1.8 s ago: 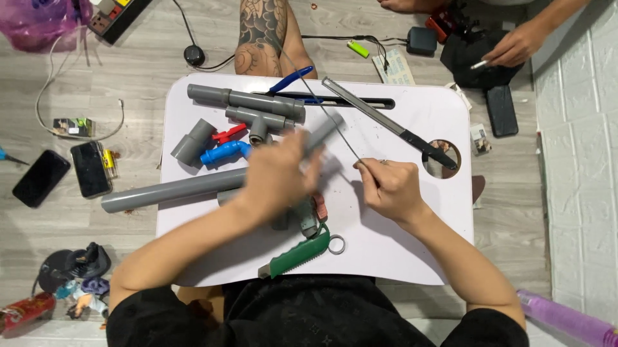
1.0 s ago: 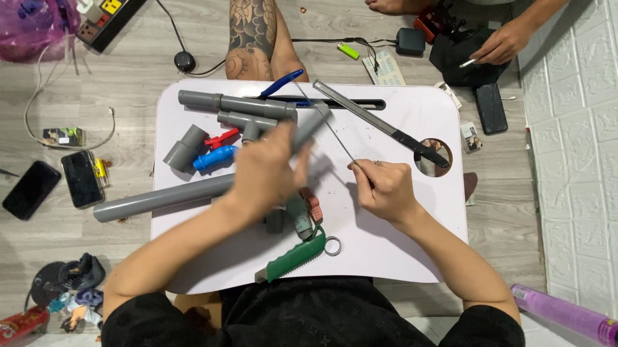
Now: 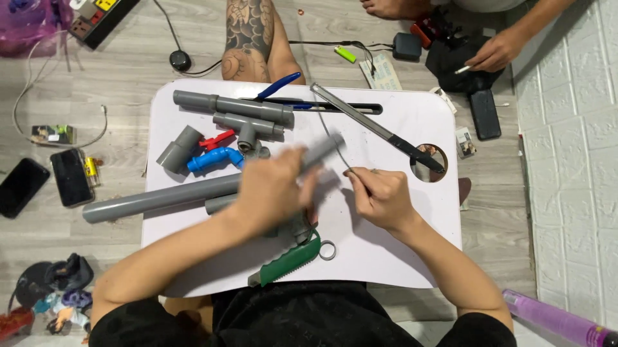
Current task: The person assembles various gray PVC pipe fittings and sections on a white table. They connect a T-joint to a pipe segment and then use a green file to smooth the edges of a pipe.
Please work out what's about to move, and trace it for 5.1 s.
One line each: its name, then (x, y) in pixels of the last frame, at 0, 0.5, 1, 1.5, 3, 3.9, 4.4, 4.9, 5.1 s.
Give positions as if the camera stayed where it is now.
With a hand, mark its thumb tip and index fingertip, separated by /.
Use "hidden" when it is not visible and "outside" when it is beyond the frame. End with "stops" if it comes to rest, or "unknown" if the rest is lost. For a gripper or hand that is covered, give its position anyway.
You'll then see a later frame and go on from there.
short gray PVC pipe: (314, 156) (324, 169) (325, 170) (322, 166) (321, 183) (321, 184) (323, 181) (317, 163) (311, 153)
thin hacksaw blade: (322, 118) (322, 121) (323, 116) (319, 114) (445, 40) (441, 45) (449, 39) (411, 103) (376, 97)
left hand: (316, 172)/(304, 149) (329, 185)/(314, 161) (329, 185)/(315, 164) (328, 184)/(312, 163) (321, 191)/(315, 169) (320, 191)/(316, 169) (322, 188)/(319, 166) (309, 176)/(316, 149) (302, 168)/(306, 139)
right hand: (355, 170)/(350, 179) (356, 169)/(351, 180) (353, 169)/(349, 179) (353, 168)/(347, 174) (456, 71)/(454, 75) (454, 74)/(451, 75) (465, 63)/(471, 61) (426, 144)/(410, 140) (385, 150)/(384, 140)

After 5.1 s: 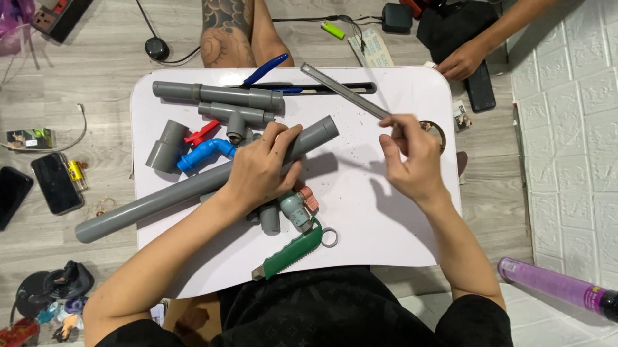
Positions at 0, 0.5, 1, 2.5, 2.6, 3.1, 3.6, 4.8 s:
short gray PVC pipe: (305, 141) (300, 133) (290, 125) (290, 128) (288, 127) (283, 127) (273, 120) (275, 128)
thin hacksaw blade: (372, 77) (344, 108) (306, 107) (299, 101) (295, 98) (291, 103) (299, 108) (290, 99)
left hand: (297, 157)/(299, 127) (295, 148)/(292, 120) (289, 142)/(280, 115) (293, 143)/(279, 120) (289, 140)/(277, 118) (276, 144)/(267, 116) (258, 135)/(257, 109) (254, 133)/(282, 117)
right hand: (384, 134)/(382, 124) (373, 150)/(363, 137) (365, 163)/(338, 137) (366, 155)/(338, 131) (365, 156)/(337, 132) (363, 160)/(333, 135) (359, 157)/(346, 143) (350, 160)/(345, 155)

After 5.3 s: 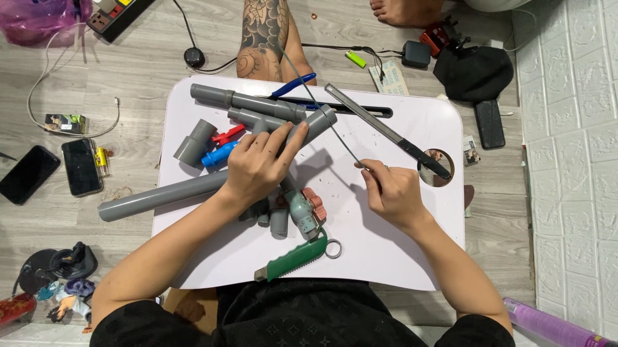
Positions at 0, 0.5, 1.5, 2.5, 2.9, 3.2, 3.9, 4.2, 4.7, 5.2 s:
left hand: (288, 136)/(306, 119) (303, 147)/(297, 117) stops

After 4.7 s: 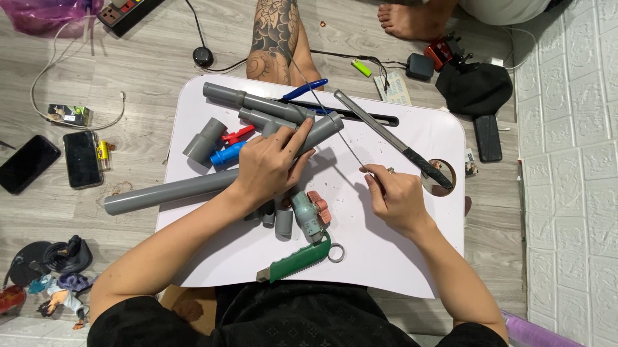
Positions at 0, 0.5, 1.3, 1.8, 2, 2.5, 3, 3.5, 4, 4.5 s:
short gray PVC pipe: (315, 136) (314, 137) (313, 140) (331, 155) (308, 126) (307, 129) stops
left hand: (309, 149)/(311, 119) (309, 150)/(309, 120) (311, 154)/(306, 123) (318, 168)/(327, 144) (299, 144)/(298, 112) (301, 144)/(300, 117) stops
right hand: (368, 173)/(364, 171) (367, 174)/(363, 172) (373, 176)/(357, 157) (373, 175)/(353, 155) (379, 176)/(359, 157) (375, 176)/(357, 157) stops

